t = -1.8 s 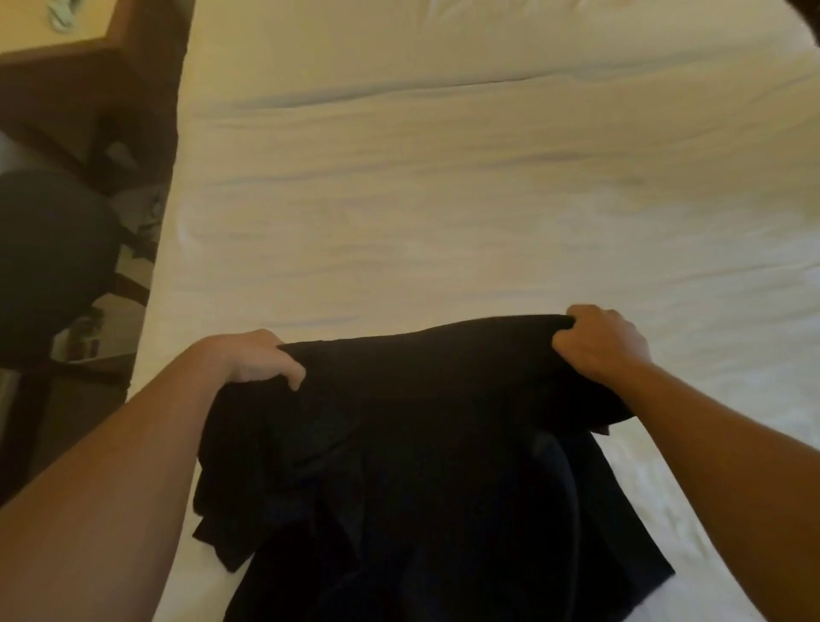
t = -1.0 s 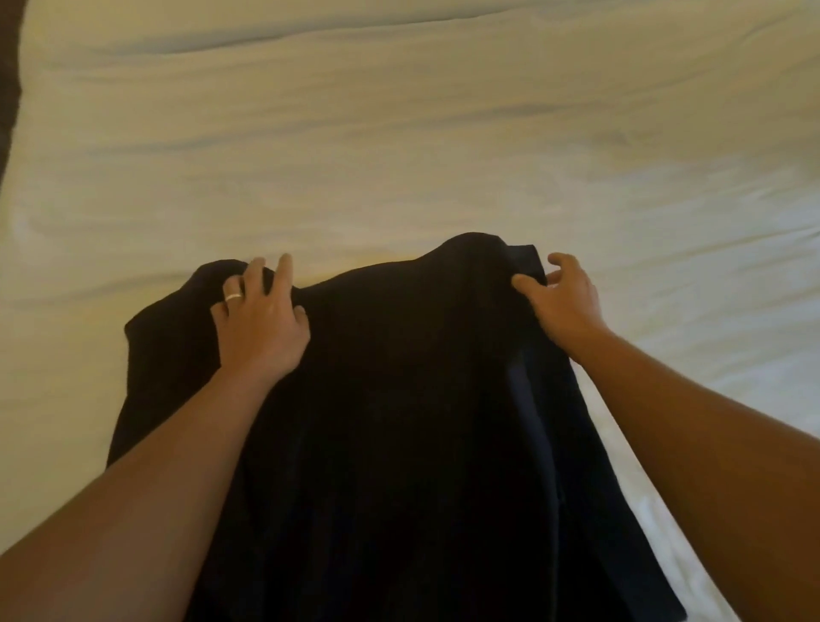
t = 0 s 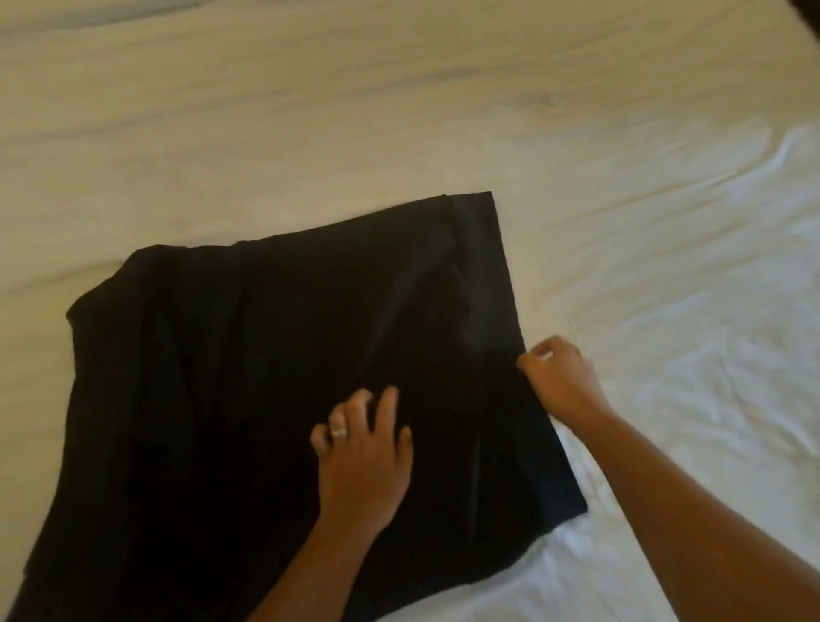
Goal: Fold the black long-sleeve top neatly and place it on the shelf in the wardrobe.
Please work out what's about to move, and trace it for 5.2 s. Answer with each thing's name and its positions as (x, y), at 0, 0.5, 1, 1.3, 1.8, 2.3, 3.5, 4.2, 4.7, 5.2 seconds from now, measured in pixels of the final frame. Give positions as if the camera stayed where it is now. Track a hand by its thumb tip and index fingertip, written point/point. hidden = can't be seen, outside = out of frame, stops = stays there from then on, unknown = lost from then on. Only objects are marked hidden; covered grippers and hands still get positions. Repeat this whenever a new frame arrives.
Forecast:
black long-sleeve top: (301, 410) (310, 468) (359, 475) (351, 501) outside outside outside outside (249, 501) (191, 512)
left hand: (405, 442)/(387, 401) (480, 602)/(475, 545) (528, 618)/(537, 572) outside outside outside outside outside outside (106, 584)/(95, 600)
right hand: (522, 359)/(531, 360) (555, 461)/(556, 472) (631, 513)/(636, 517) (592, 576)/(596, 531) outside outside outside outside (121, 486)/(146, 482) (1, 371)/outside

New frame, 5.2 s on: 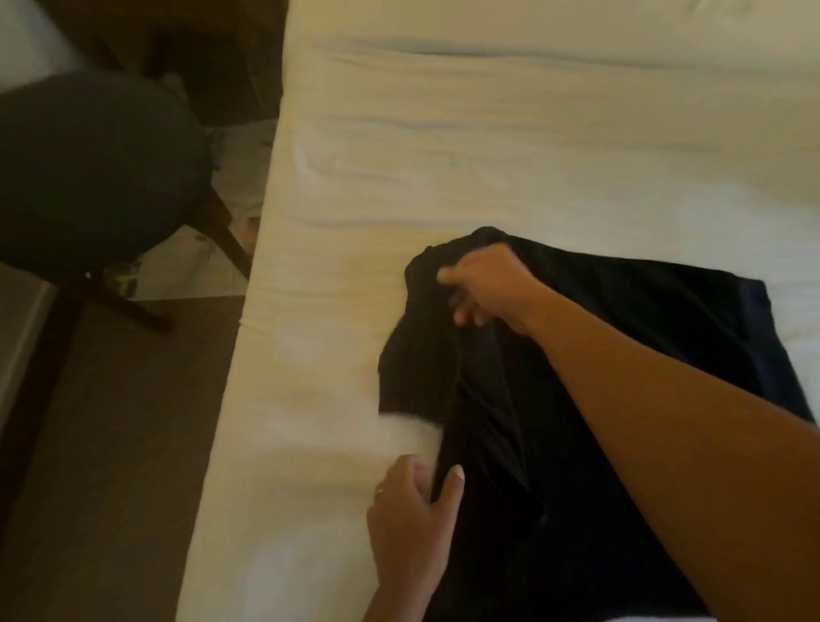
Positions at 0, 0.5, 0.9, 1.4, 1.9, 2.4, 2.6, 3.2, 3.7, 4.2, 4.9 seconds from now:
black long-sleeve top: (602, 410) (602, 415) (583, 414) (540, 393) (534, 392) (523, 382) (522, 382) (532, 395) (544, 431) (567, 446) (607, 498)
left hand: (459, 462)/(433, 476) (536, 466)/(447, 431) (533, 507)/(489, 515) (438, 477)/(415, 474) (329, 504)/(334, 507) (329, 501)/(316, 513) (329, 500)/(322, 511) (327, 494)/(329, 500) (363, 535)/(364, 541) outside outside
right hand: (444, 272)/(444, 280) (462, 337)/(481, 345) (426, 378)/(452, 382) (377, 298)/(376, 306) (384, 299)/(375, 295) (367, 257)/(369, 255) (365, 275)/(357, 267) (350, 341)/(345, 295) outside/(405, 605) outside outside

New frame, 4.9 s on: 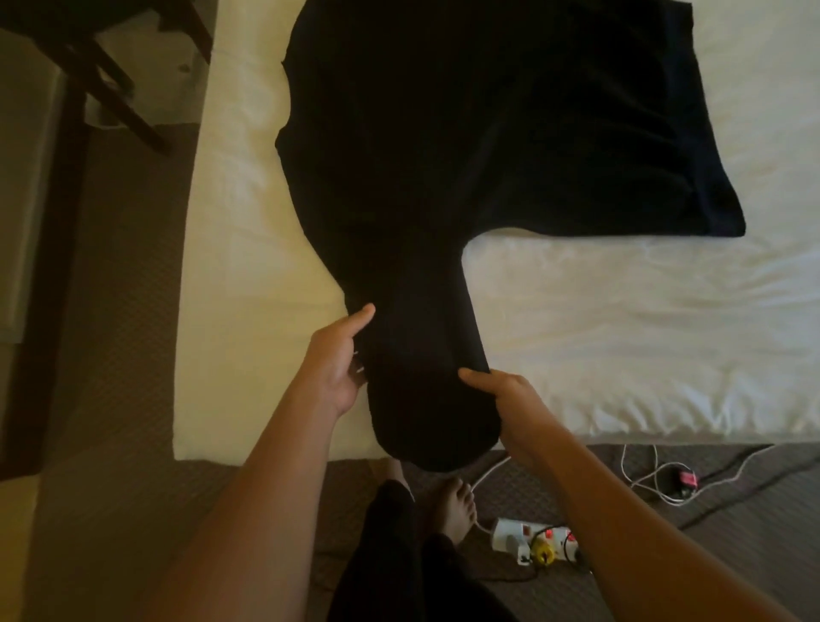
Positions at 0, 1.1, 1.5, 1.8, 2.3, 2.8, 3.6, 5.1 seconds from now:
black long-sleeve top: (493, 109) (487, 96) (481, 113) (481, 113) (490, 125) (490, 122) (506, 90) (488, 93)
left hand: (375, 311)/(382, 315) (330, 262)/(330, 274) (453, 245)/(426, 215) (456, 267)/(443, 233) (447, 291)/(446, 249) (436, 298)/(444, 261) (453, 133)/(465, 140) (499, 114)/(486, 97)
right hand: (459, 376)/(455, 381) (451, 306)/(460, 326) (579, 263)/(584, 247) (683, 248)/(688, 196) (695, 255)/(685, 218) (667, 255)/(653, 210) (696, 142)/(690, 145) (638, 120)/(634, 105)

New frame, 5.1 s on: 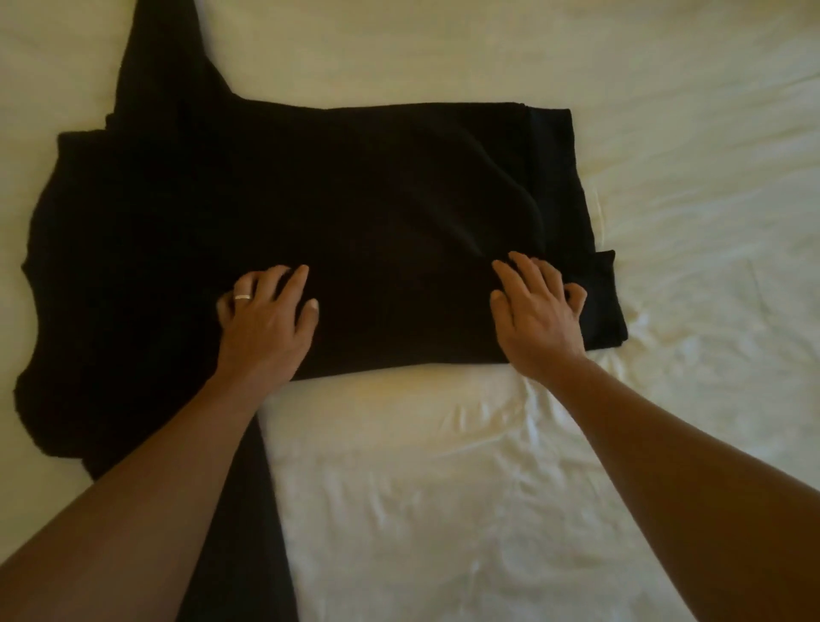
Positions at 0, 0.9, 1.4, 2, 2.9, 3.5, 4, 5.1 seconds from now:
black long-sleeve top: (320, 244) (321, 241) (321, 241) (288, 249) (300, 239) (297, 231) (295, 234) (332, 244)
left hand: (312, 302)/(302, 268) (338, 318)/(314, 264) (221, 386)/(214, 357) (109, 409)/(106, 372) (64, 315)/(77, 350) (60, 374)/(71, 370) (31, 370)/(37, 363) (138, 327)/(116, 290)
right hand: (497, 291)/(497, 260) (494, 306)/(515, 256) (379, 389)/(396, 350) (213, 498)/(225, 501) (168, 238)/(176, 225) (117, 266)/(106, 245) (112, 249)/(96, 202) (170, 170)/(177, 153)

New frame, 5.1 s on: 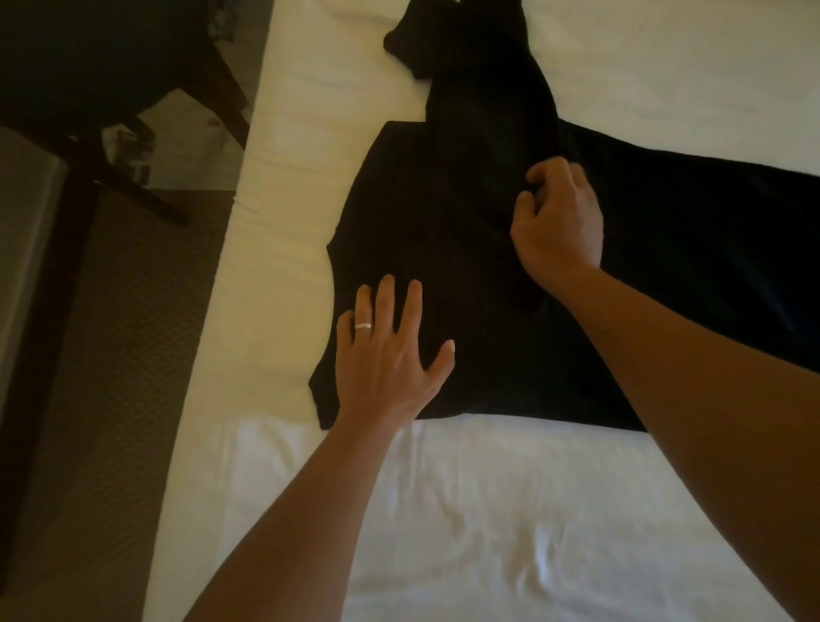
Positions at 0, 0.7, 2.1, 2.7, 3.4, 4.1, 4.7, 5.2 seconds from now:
black long-sleeve top: (589, 282) (580, 279) (615, 290) (625, 469) (609, 489) (637, 504) (607, 481) (629, 534)
left hand: (444, 340)/(407, 292) (434, 339)/(401, 291) (440, 401)/(479, 334) outside/(453, 537) outside/(484, 572) (446, 562)/(415, 485) (445, 560)/(414, 487) (449, 539)/(403, 472)
right hand: (528, 190)/(532, 173) (453, 154)/(447, 142) (793, 454)/(790, 389) outside outside (559, 508)/(544, 488) (441, 342)/(413, 293) (585, 472)/(592, 469)

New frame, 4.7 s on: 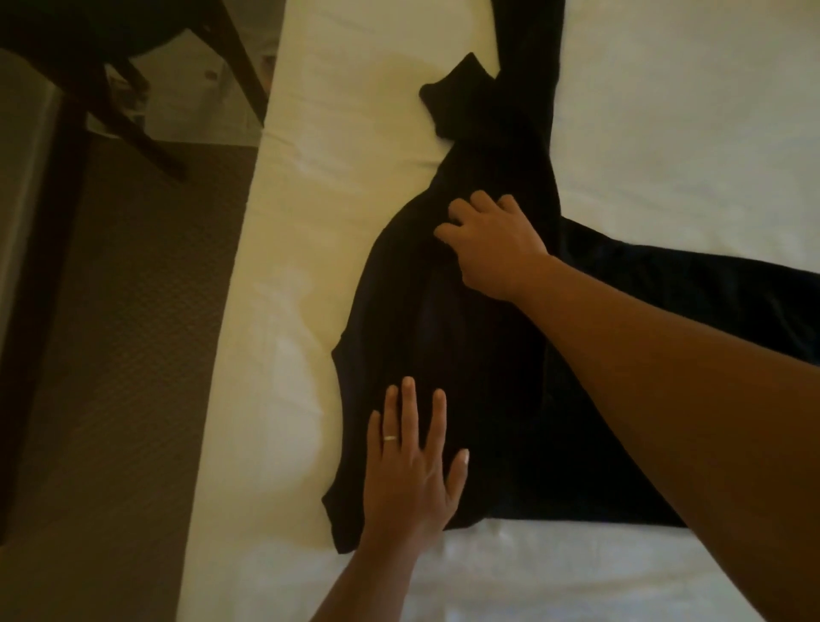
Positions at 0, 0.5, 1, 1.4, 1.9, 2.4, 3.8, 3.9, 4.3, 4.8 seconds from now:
black long-sleeve top: (602, 378) (628, 402) (612, 388) (590, 379) (676, 393) (684, 395) (637, 395) (647, 400) (625, 385) (625, 385)
left hand: (464, 449)/(434, 393) (472, 421)/(433, 365) (521, 427)/(507, 376) (503, 437)/(487, 388) (543, 436)/(546, 372) (528, 477)/(588, 417) (629, 488)/(598, 416) (629, 486)/(595, 415) (622, 485)/(601, 413) (540, 442)/(505, 404)
right hand: (461, 264)/(436, 221) (590, 357)/(595, 356) (548, 305)/(554, 298) (507, 287)/(530, 251) (782, 312)/(774, 310) outside outside outside (786, 477)/(809, 430) (700, 433)/(692, 402)

